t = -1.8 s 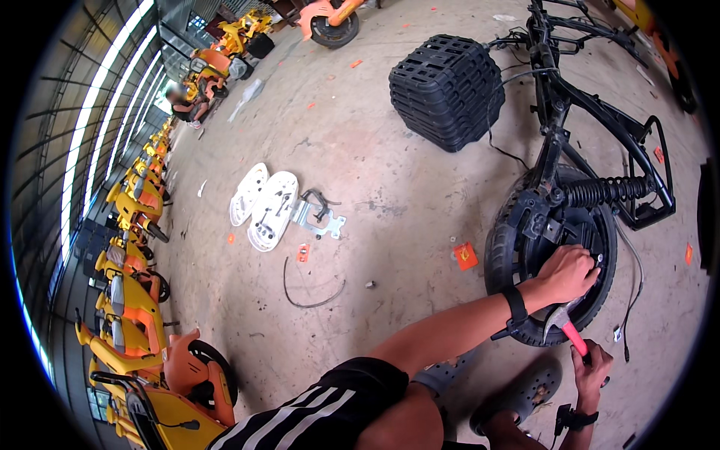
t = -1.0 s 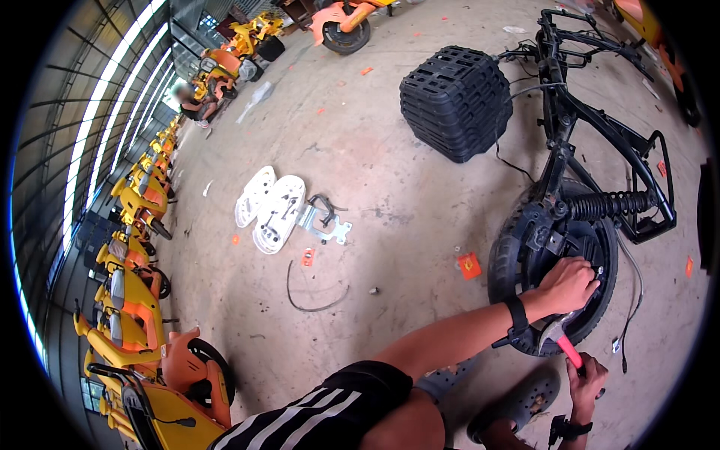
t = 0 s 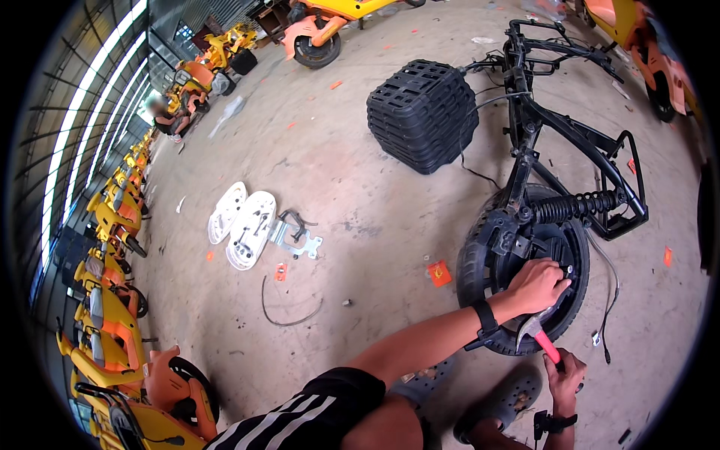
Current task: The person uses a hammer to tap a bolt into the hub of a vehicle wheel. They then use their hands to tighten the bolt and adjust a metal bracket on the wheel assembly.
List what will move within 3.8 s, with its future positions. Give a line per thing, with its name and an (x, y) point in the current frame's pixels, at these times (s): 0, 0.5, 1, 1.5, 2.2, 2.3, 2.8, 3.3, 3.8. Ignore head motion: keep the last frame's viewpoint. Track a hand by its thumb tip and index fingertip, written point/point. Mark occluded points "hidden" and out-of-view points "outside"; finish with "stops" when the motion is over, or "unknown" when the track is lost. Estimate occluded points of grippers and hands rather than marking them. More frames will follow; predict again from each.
red-handled claw hammer: (548, 345) (535, 353) (529, 358) (531, 356) (531, 356) (531, 355) (531, 355) (541, 347) (533, 352)

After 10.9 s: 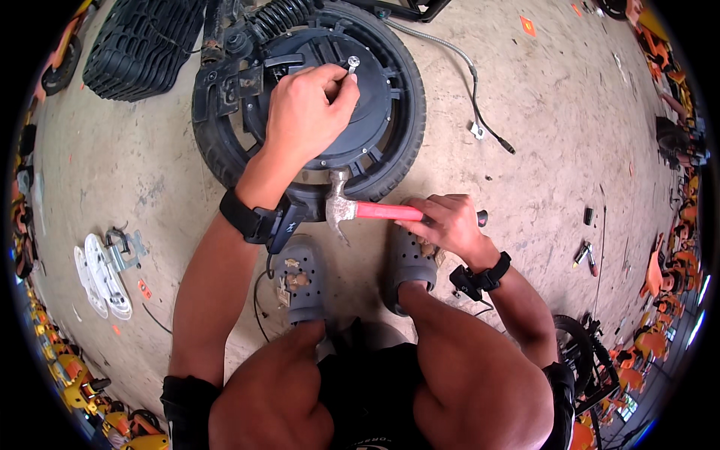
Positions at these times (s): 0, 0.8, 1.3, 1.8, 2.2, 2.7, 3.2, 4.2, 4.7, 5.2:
red-handled claw hammer: (393, 211) (393, 192) (393, 177) (388, 184) (390, 185) (395, 178) (440, 196) (427, 216) (423, 214) (421, 212)
left hand: (351, 78)/(344, 83) (353, 75)/(348, 82) (354, 75)/(346, 84) (352, 76)/(347, 84) (354, 75)/(349, 84) (354, 67)/(348, 79) (368, 82)/(354, 92) (376, 81)/(362, 88) (340, 81)/(328, 93) (339, 77)/(326, 89)
right hand: (403, 222)/(412, 205) (404, 203)/(414, 186) (399, 193)/(411, 176) (396, 202)/(408, 183) (400, 200)/(411, 182) (405, 194)/(416, 175) (437, 215)/(440, 208) (405, 238)/(421, 211) (429, 262)/(442, 238) (435, 265)/(449, 244)

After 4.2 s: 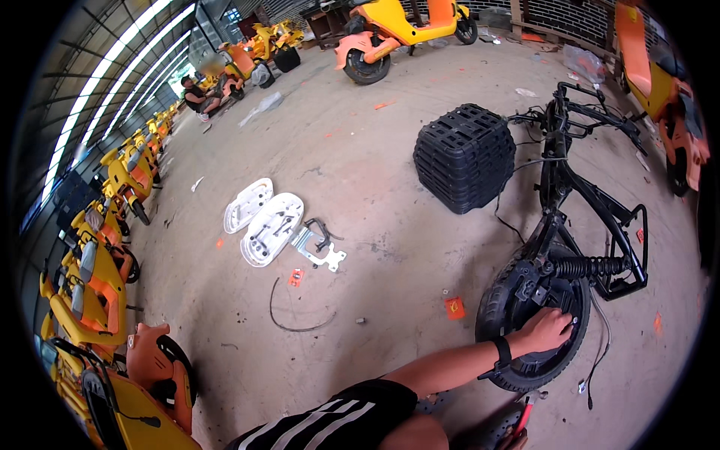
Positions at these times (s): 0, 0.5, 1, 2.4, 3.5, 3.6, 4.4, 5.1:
red-handled claw hammer: (524, 418) (517, 419) (518, 416) outside outside stops
left hand: (570, 328)/(562, 327) (555, 316)/(545, 317) (557, 313)/(547, 314) (560, 313)/(549, 315) (560, 319)/(553, 316) stops
right hand: (504, 423)/(523, 414) (493, 448)/(510, 441) outside/(511, 447) outside outside stops

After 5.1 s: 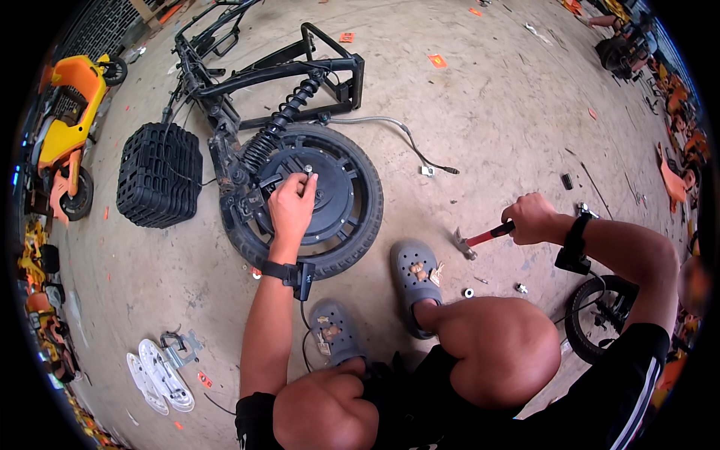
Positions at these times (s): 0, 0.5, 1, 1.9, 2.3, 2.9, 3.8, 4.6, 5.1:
left hand: (315, 177)/(306, 184) (313, 178)/(305, 185) (313, 176)/(305, 182) (312, 173)/(305, 176) (313, 166)/(301, 168) (316, 168)/(308, 169) (313, 172)/(309, 174) (315, 174)/(313, 179) (314, 175)/(312, 182)

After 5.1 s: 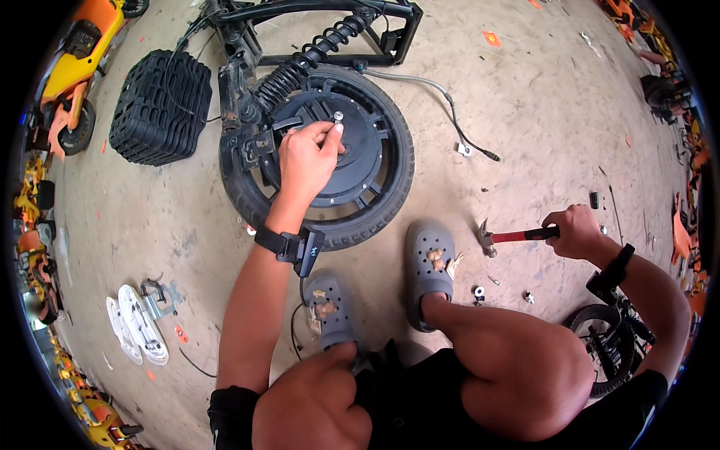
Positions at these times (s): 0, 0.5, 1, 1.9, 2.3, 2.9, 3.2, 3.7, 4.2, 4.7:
red-handled claw hammer: (516, 236) (516, 235) (514, 239) (426, 220) (473, 218) (418, 239) (408, 235) (417, 229) (406, 229) (394, 219)
small metal chisel bit: (336, 128) (336, 126) (340, 127) (340, 149) (361, 152) (341, 141) (345, 140) (345, 128) (342, 121) (346, 148)
left hand: (341, 126)/(337, 134) (340, 126)/(336, 132) (343, 125)/(341, 132) (343, 127)/(343, 138) (361, 149)/(367, 147) (340, 147)/(336, 142) (344, 149)/(338, 143) (346, 137)/(337, 132) (347, 127)/(342, 131) (345, 127)/(340, 132)
right hand: (553, 239)/(549, 229) (554, 239)/(550, 229) (551, 250)/(552, 245) (432, 244)/(443, 244) (447, 231)/(449, 227) (416, 226)/(413, 214) (405, 220)/(403, 205) (408, 226)/(410, 209) (404, 231)/(409, 210) (405, 223)/(405, 199)

